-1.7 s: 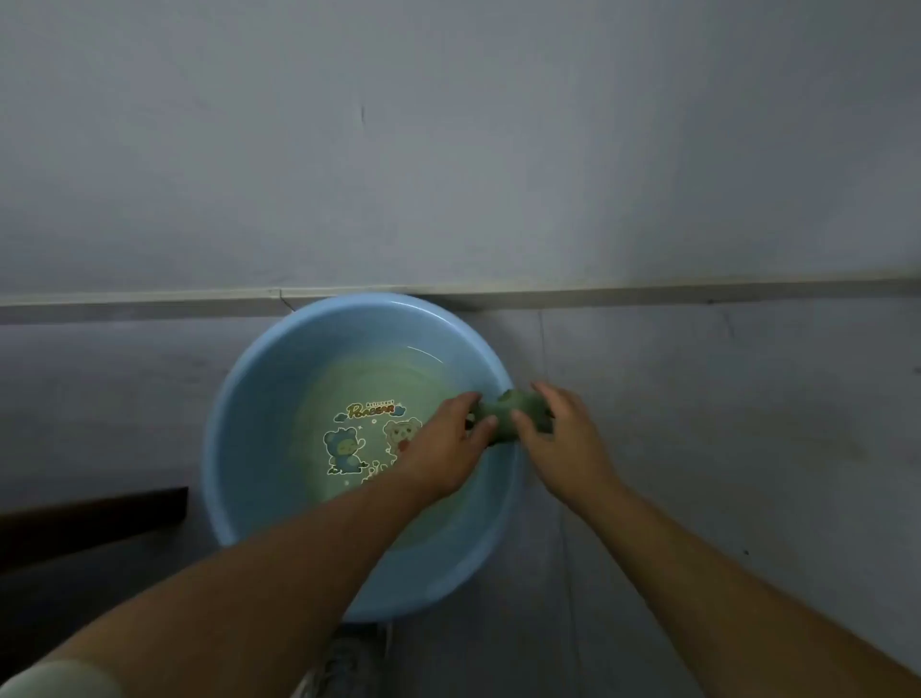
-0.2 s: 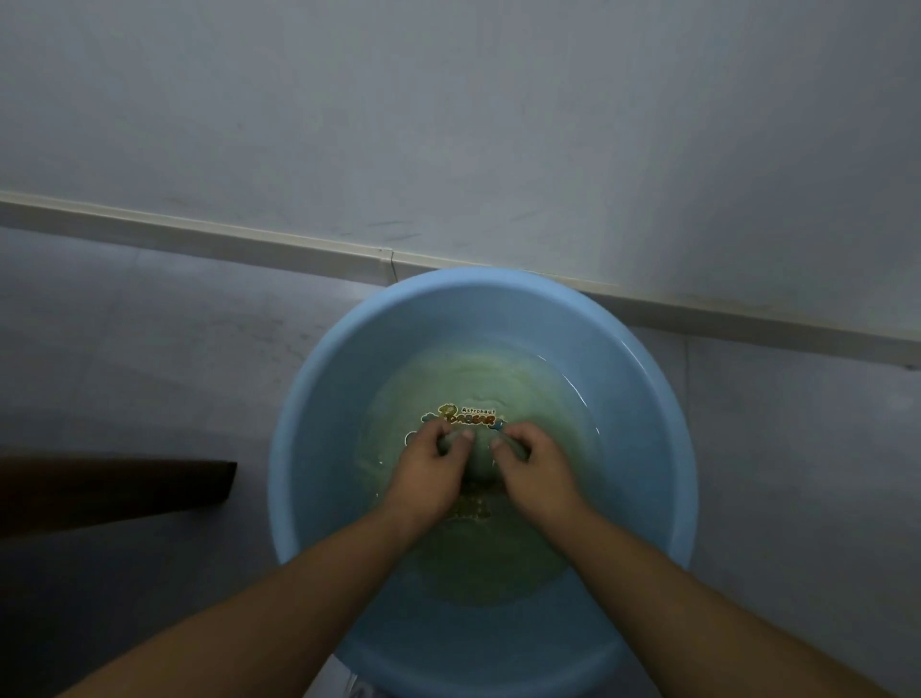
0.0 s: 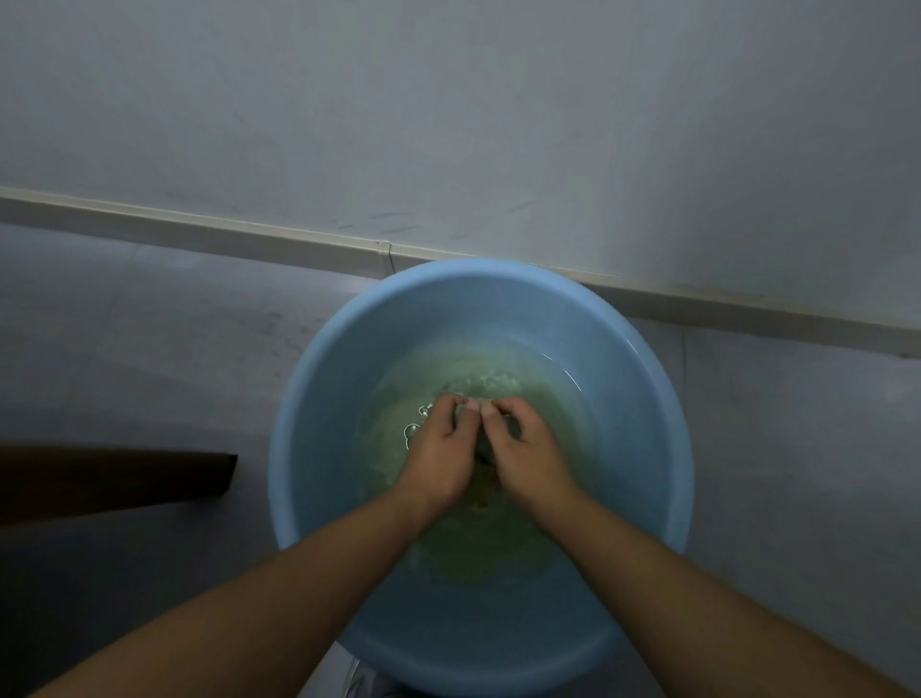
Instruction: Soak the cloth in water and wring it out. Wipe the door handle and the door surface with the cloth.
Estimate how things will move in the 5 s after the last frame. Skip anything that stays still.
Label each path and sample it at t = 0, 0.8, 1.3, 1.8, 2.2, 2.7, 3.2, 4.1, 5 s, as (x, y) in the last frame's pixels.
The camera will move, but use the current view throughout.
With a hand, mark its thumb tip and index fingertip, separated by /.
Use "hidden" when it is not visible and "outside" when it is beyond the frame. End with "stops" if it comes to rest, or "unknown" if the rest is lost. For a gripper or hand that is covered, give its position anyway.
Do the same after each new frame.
small green cloth: (484, 439) (492, 442) (507, 426) (504, 425) (502, 423) (502, 434) (502, 446) hidden hidden
left hand: (474, 399)/(478, 419) (479, 440)/(480, 427) (504, 391)/(509, 397) (490, 378)/(513, 413) (490, 381)/(502, 422) (486, 387)/(503, 424) (499, 393)/(511, 431) unknown
right hand: (484, 408)/(479, 417) (497, 447)/(501, 424) (511, 405)/(498, 421) (511, 381)/(491, 408) (508, 381)/(484, 403) (502, 387)/(474, 413) (509, 397)/(496, 430) unknown

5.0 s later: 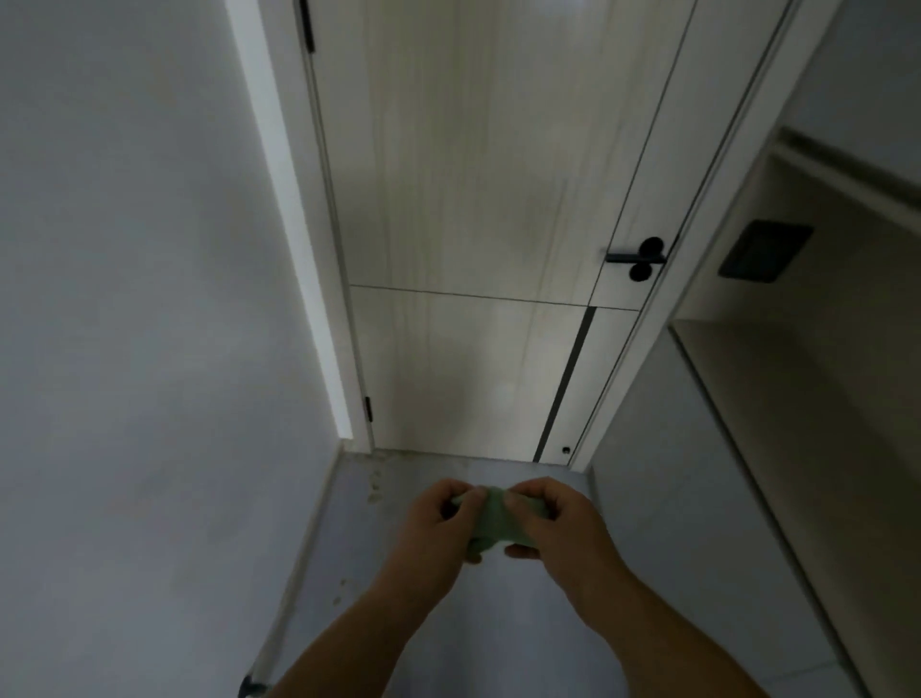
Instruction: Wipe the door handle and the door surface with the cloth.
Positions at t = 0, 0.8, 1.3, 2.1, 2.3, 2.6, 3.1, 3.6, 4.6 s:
small green cloth: (498, 518) (604, 269) (628, 253) (649, 253) (648, 250) (657, 243) (656, 264) (638, 262) (656, 238)
left hand: (478, 494)/(485, 508) (599, 255)/(596, 264) (619, 245)/(612, 251) (612, 257)/(621, 260) (611, 258)/(621, 263) (611, 258)/(619, 262) (612, 256)/(618, 262) (612, 252)/(610, 258) (609, 246)/(605, 258)
right hand: (507, 505)/(506, 504) (609, 264)/(613, 263) (631, 252)/(633, 244) (652, 251)/(660, 251) (644, 247)/(661, 249) (660, 242)/(651, 246) (666, 257)/(655, 264) (646, 259)/(635, 258) (663, 233)/(654, 234)

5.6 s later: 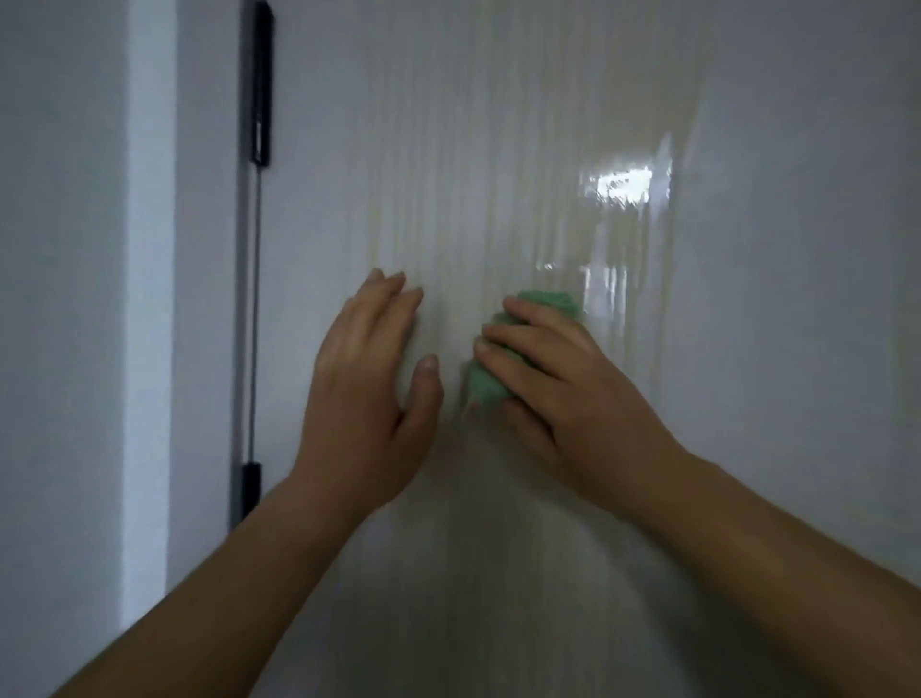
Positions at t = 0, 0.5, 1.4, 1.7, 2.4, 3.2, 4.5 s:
small green cloth: (518, 343) outside outside outside outside outside outside
left hand: (425, 355)/(409, 294) (358, 178)/(319, 83) (362, 154)/(332, 60) (361, 151)/(332, 61) (362, 154)/(331, 59) (366, 155)/(335, 68) (407, 125)/(394, 52)
right hand: (495, 389)/(484, 349) outside outside outside outside outside outside

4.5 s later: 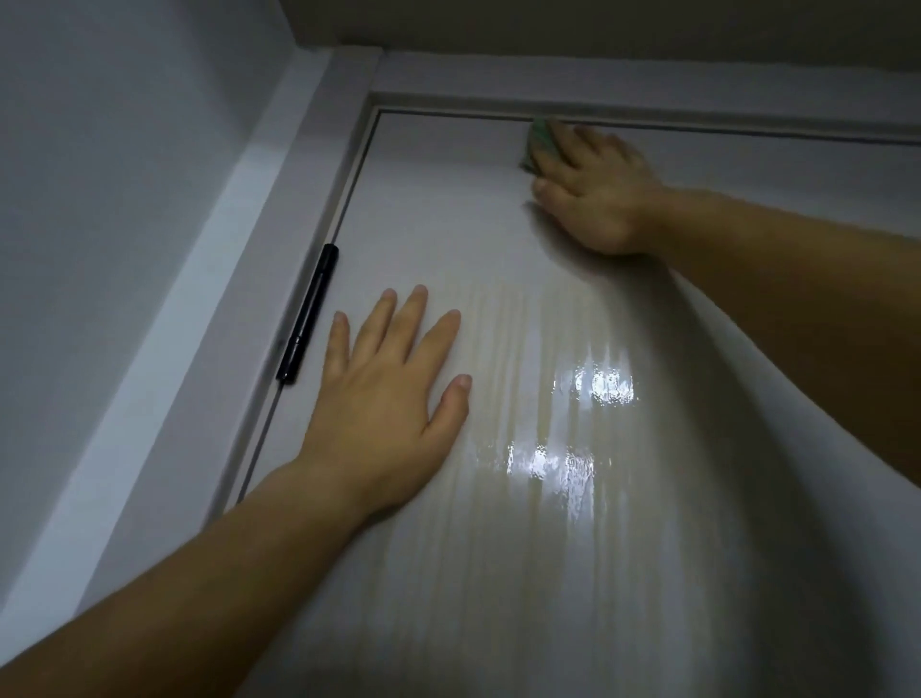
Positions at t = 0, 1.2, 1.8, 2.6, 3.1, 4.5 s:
small green cloth: (541, 145) (632, 154) (622, 223) (708, 215) (751, 252) outside
left hand: (458, 373)/(449, 302) (580, 372)/(557, 303) (632, 367)/(599, 293) (718, 390)/(679, 313) (744, 390)/(703, 319) outside/(835, 333)
right hand: (534, 180)/(534, 133) (625, 193)/(619, 144) (633, 272)/(604, 205) (714, 261)/(683, 196) (765, 295)/(732, 222) outside

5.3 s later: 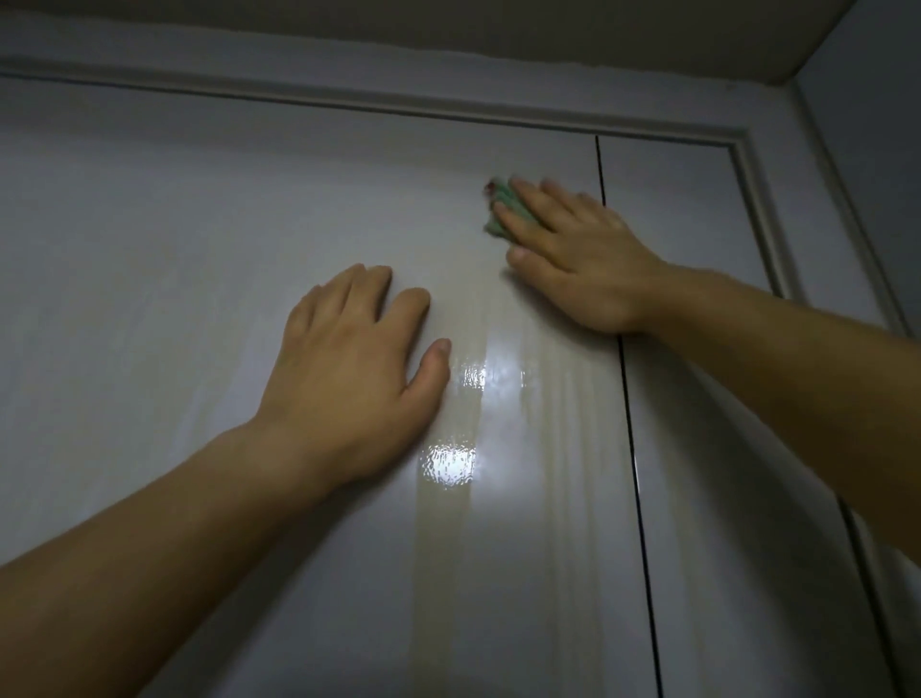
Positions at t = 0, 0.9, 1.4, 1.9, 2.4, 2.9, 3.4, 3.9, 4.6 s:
small green cloth: (507, 207) (618, 152) (688, 174) (619, 218) (633, 339) (552, 275) (532, 247) (477, 232) (350, 273)
left hand: (437, 342)/(416, 306) (540, 359)/(515, 300) (547, 358)/(516, 300) (547, 360)/(517, 298) (516, 376)/(497, 314) (442, 387)/(436, 326) (381, 404)/(376, 335) (340, 412)/(340, 340) (230, 397)/(245, 320)
right hand: (514, 249)/(503, 188) (597, 183)/(610, 140) (666, 188)/(684, 158) (600, 254)/(609, 204) (626, 400)/(626, 315) (549, 320)/(549, 251) (525, 287)/(530, 229) (464, 276)/(472, 221) (346, 327)/(353, 252)

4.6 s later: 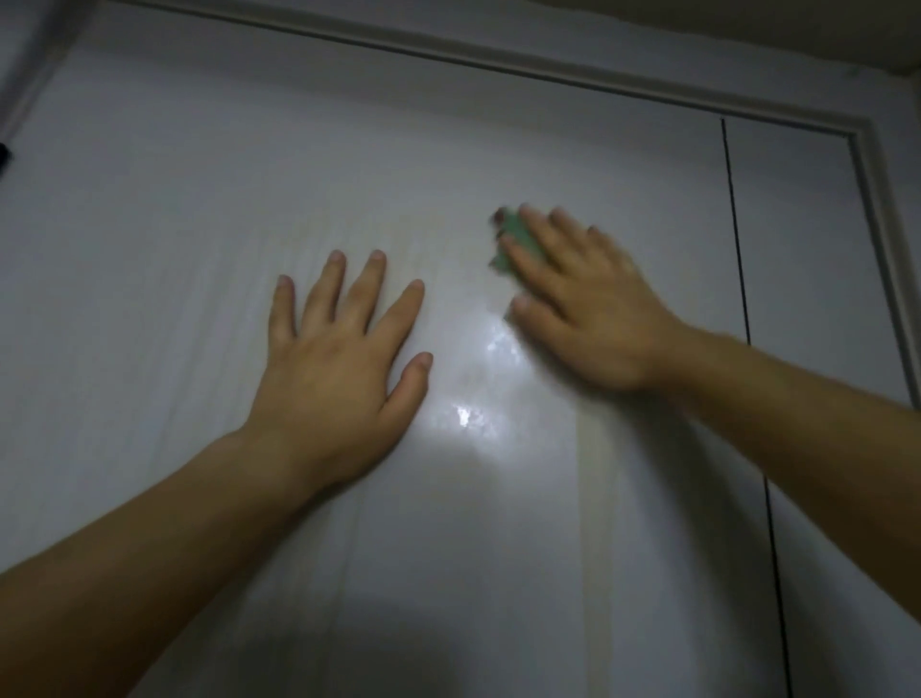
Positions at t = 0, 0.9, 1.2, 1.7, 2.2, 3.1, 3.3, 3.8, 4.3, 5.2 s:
small green cloth: (515, 240) (403, 184) (296, 273) (175, 255) (189, 146) (25, 143) outside outside (150, 227) (243, 339)
left hand: (422, 348)/(411, 278) (301, 340)/(301, 266) (208, 330)/(207, 266) (87, 354)/(97, 284) (26, 363)/(59, 286) outside outside outside outside (123, 505)/(161, 413)
right hand: (516, 291)/(509, 220) (404, 230)/(405, 171) (307, 341)/(290, 264) (186, 315)/(177, 239) (174, 195)/(211, 137) (8, 193)/(36, 133) outside (5, 318)/(12, 248) (126, 293)/(165, 225) (234, 422)/(249, 333)

